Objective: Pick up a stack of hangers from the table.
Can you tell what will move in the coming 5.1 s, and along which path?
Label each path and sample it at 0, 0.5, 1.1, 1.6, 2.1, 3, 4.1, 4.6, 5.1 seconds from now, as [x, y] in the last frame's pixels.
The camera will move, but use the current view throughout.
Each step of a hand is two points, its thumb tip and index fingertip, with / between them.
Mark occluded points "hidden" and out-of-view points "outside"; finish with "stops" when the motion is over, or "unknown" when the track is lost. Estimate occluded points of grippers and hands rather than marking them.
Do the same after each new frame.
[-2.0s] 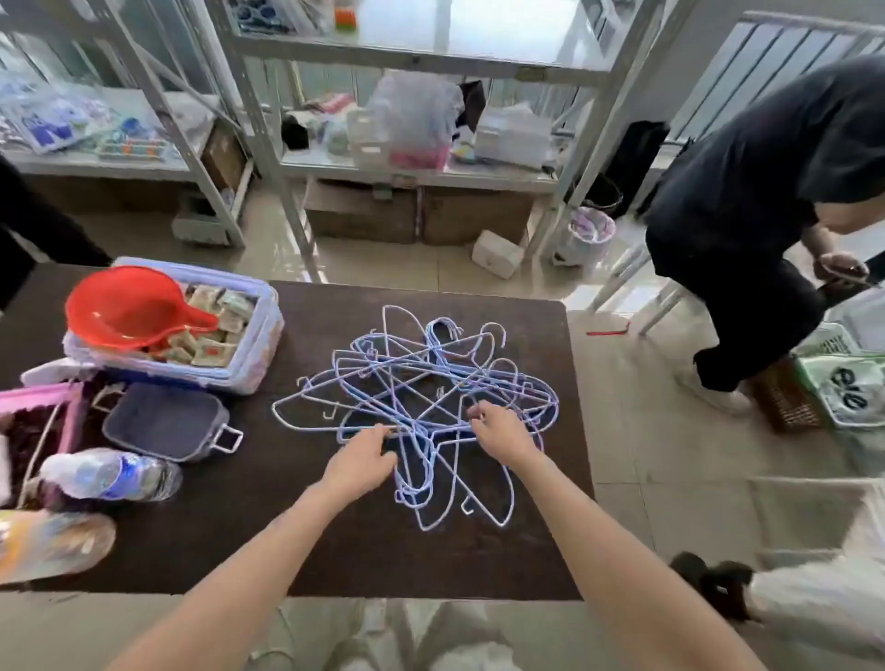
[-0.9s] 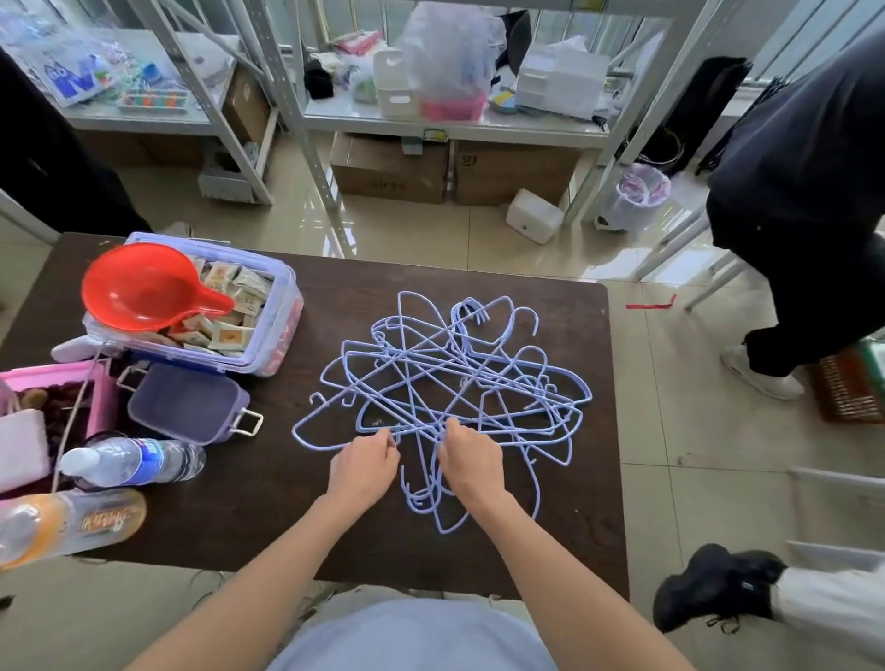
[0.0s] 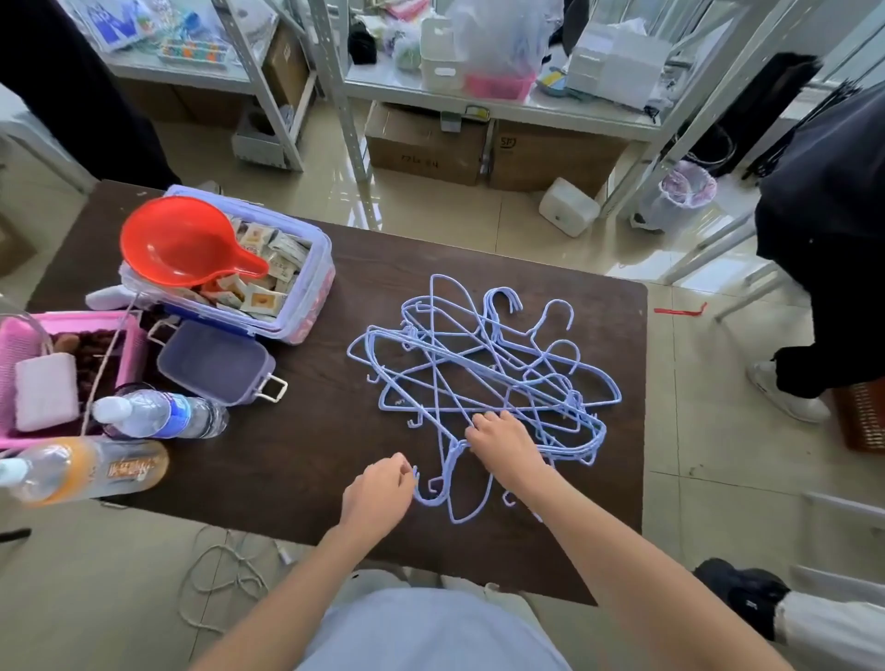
large stack of blue hangers: [467, 397] [441, 403] [390, 435] [321, 448] [325, 441] [323, 437] [350, 450] [343, 439] [315, 407]
small bunch of blue hangers: hidden [464, 428] [464, 428] [464, 428] [464, 428] [474, 409] [462, 409] [431, 436] [438, 373]
left hand: [407, 468]/[408, 474] [450, 396]/[454, 388] [398, 443]/[403, 458] [325, 436]/[349, 453] [328, 422]/[352, 441] [313, 434]/[338, 438] [357, 433]/[373, 437] [346, 396]/[357, 404] [368, 340]/[357, 361]
right hand: [492, 463]/[482, 450] [438, 359]/[432, 373] [371, 406]/[361, 410] [309, 421]/[301, 427] [321, 431]/[309, 439] [499, 396]/[510, 407] [465, 395]/[455, 402] [428, 390]/[434, 406] [444, 348]/[459, 372]

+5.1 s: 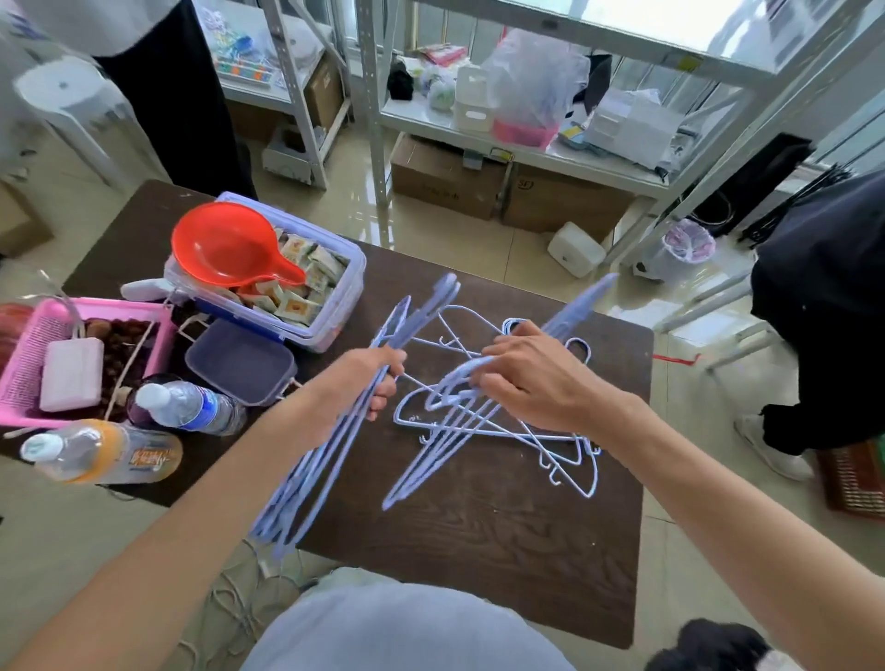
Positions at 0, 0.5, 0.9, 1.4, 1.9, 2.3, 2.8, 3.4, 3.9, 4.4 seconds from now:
large stack of blue hangers: [355, 411] [386, 447] [381, 448] [367, 454] [370, 474] [380, 471] [388, 472] [385, 473] [363, 457] [395, 428]
small bunch of blue hangers: [491, 387] [416, 442] hidden hidden hidden hidden hidden hidden hidden hidden
left hand: [412, 353]/[399, 372] [420, 395]/[429, 407] [394, 420]/[415, 410] [376, 464]/[385, 437] [377, 493]/[384, 491] [390, 490]/[399, 490] [410, 490]/[419, 492] [401, 500]/[409, 515] [327, 517]/[345, 526] [345, 400]/[365, 436]
right hand: [484, 367]/[494, 391] [425, 356]/[424, 401] [436, 403]/[417, 418] [352, 438]/[345, 437] [350, 461]/[339, 465] [343, 461]/[339, 471] [370, 465]/[367, 467] [366, 472]/[360, 483] [346, 474]/[356, 493] [420, 408]/[420, 431]

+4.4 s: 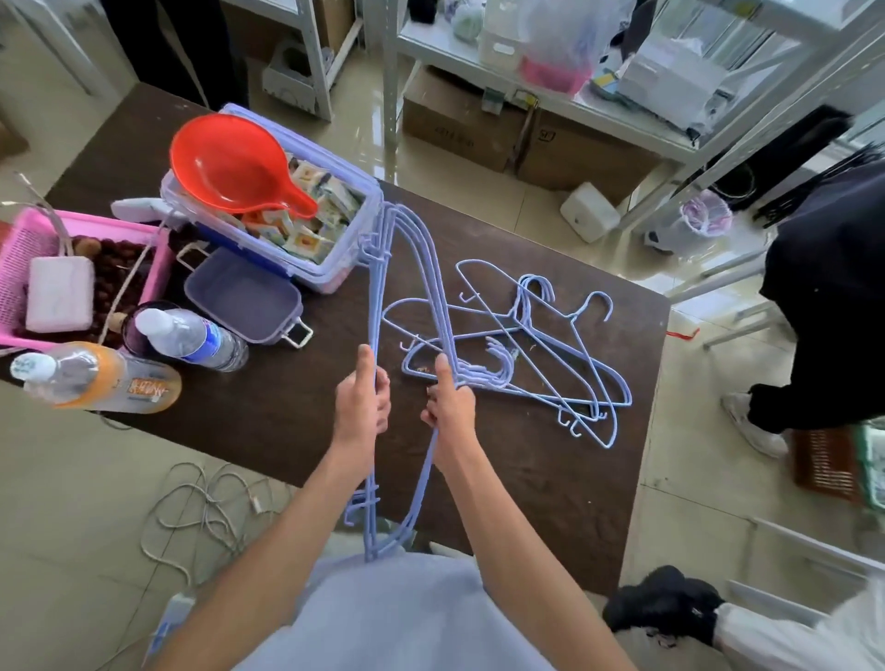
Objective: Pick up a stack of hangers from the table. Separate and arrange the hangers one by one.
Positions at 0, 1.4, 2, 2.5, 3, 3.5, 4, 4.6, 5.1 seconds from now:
large stack of blue hangers: [411, 376] [364, 395] [360, 394] [363, 395] [361, 398] [364, 394] [359, 396] [362, 399] [365, 405]
single blue hanger: [553, 349] [557, 332] [520, 339] [513, 345] [530, 347] [536, 339] [498, 332] [565, 336] [561, 329]
single blue hanger: hidden [519, 361] [519, 361] [516, 359] [531, 359] [540, 331] [533, 322] [550, 320] [542, 313]
pair of blue hangers: [512, 362] [512, 362] [512, 362] [511, 357] [525, 357] [532, 335] [515, 326] [543, 316] [532, 310]
left hand: [362, 343]/[381, 382] [335, 384]/[336, 409] [334, 382]/[334, 407] [337, 380]/[335, 405] stops
right hand: [437, 358]/[435, 381] [514, 342]/[521, 343] [524, 386]/[525, 379] [541, 342]/[557, 334] [566, 335]/[576, 339] [580, 324]/[593, 338] [523, 311]/[540, 336] [554, 308]/[583, 320] [542, 299]/[570, 298]

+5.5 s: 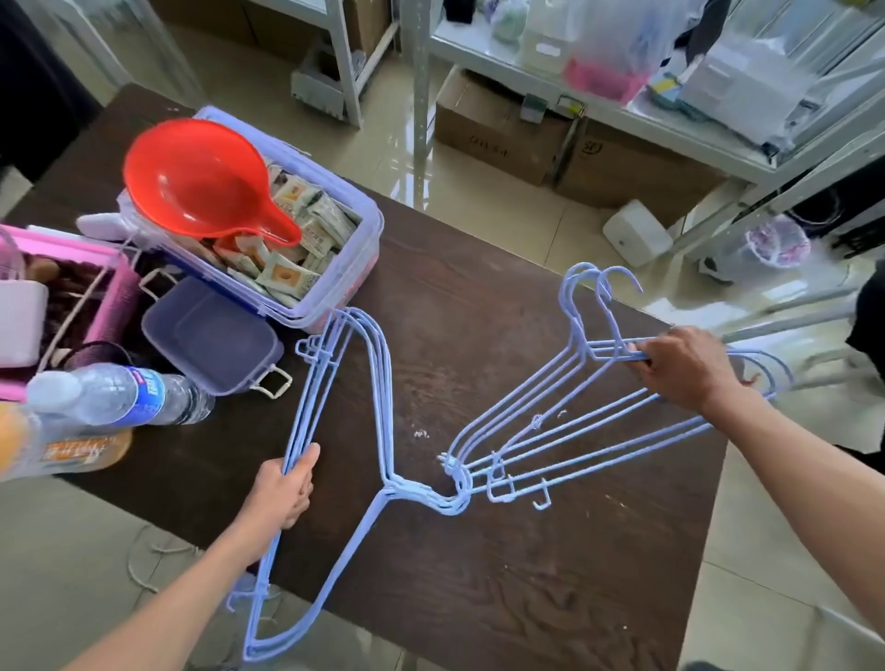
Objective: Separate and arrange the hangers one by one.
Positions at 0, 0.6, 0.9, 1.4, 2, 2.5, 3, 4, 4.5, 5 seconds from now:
large stack of blue hangers: [339, 473] [339, 491] [342, 499] [357, 494] [310, 488] [334, 482] [338, 486] [329, 494] [342, 494] [331, 489]
single blue hanger: [608, 408] [586, 424] [582, 430] [578, 421] [573, 460] [578, 437] [369, 460] [323, 502] hidden hidden
single blue hanger: [588, 394] [568, 421] [570, 429] [571, 425] [594, 460] stops
pair of blue hangers: [581, 387] [560, 418] [563, 426] [565, 419] [586, 438] stops
left hand: [318, 446]/[298, 484] [322, 458]/[301, 493] [335, 456]/[303, 495] [356, 449]/[320, 483] [285, 457]/[273, 501] [307, 453]/[301, 496] [301, 445]/[322, 493] [249, 466]/[290, 495] [306, 526]/[275, 503] [282, 509]/[266, 516]
right hand: [627, 354]/[657, 366] [602, 374]/[617, 385] [599, 354]/[627, 380] [586, 351]/[608, 369] [622, 439]/[623, 445] [615, 443]/[598, 464] [352, 510]/[366, 547] [375, 481]/[389, 476] [382, 546]/[420, 493] [415, 515]/[413, 510]

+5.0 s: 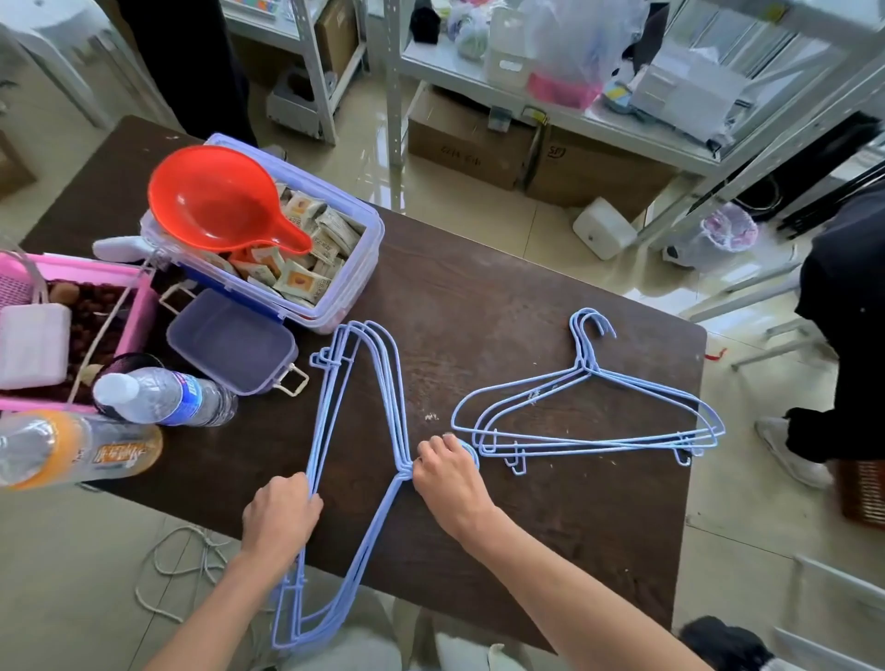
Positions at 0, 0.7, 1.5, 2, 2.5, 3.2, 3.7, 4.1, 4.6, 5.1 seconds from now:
large stack of blue hangers: [357, 470] [360, 464] [383, 441] [382, 447] [379, 447] [377, 447] [377, 450] [373, 452] stops
single blue hanger: [592, 411] [592, 411] [602, 405] [602, 405] [599, 388] [591, 397] [593, 370] [689, 350] [731, 458] [803, 475]
left hand: [313, 492]/[299, 500] [308, 474]/[296, 480] [338, 458]/[321, 472] [337, 463]/[319, 481] [334, 469]/[315, 486] [338, 464]/[319, 481] [337, 467]/[320, 483] [335, 469]/[318, 481] [332, 472]/[316, 483] [325, 473]/[313, 486]
right hand: [435, 487]/[432, 482] [413, 465]/[416, 455] [589, 363]/[593, 364] [578, 363]/[577, 359] [580, 341]/[571, 339] [560, 318]/[582, 330] [588, 299]/[589, 303] [660, 262]/[664, 264] [765, 361]/[776, 366] [852, 393]/[862, 408]

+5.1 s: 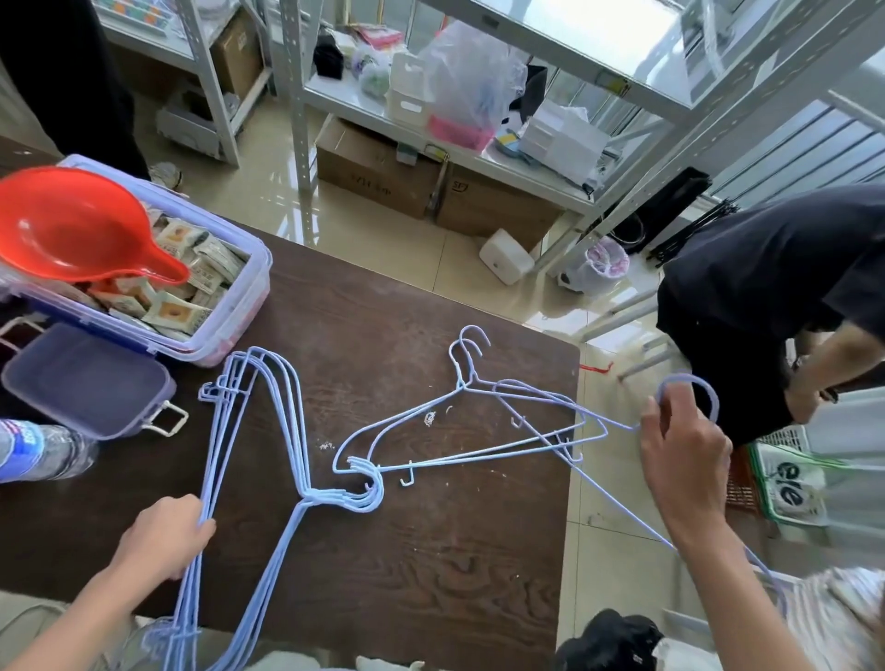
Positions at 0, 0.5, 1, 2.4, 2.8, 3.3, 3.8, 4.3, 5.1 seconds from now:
large stack of blue hangers: [256, 494] [255, 497] [255, 495] [237, 508] [237, 508] [237, 508] [237, 508] [243, 502] [254, 501]
single blue hanger: [629, 470] [622, 494] [641, 449] [341, 488] [215, 561] [229, 500] [239, 495] hidden hidden
left hand: [205, 517]/[188, 534] [205, 517]/[186, 536] [209, 517]/[189, 536] [156, 518]/[150, 549] [155, 477]/[178, 592] [246, 503]/[265, 523] [185, 496]/[167, 515] [215, 527]/[190, 506] [210, 507]/[203, 495]
right hand: [658, 399]/[666, 411] [627, 474]/[624, 474] [599, 424]/[591, 431] [377, 377]/[374, 389] [360, 362]/[319, 427] [375, 453]/[376, 495] [349, 511]/[329, 528] [314, 511]/[317, 491] [335, 523]/[328, 508]

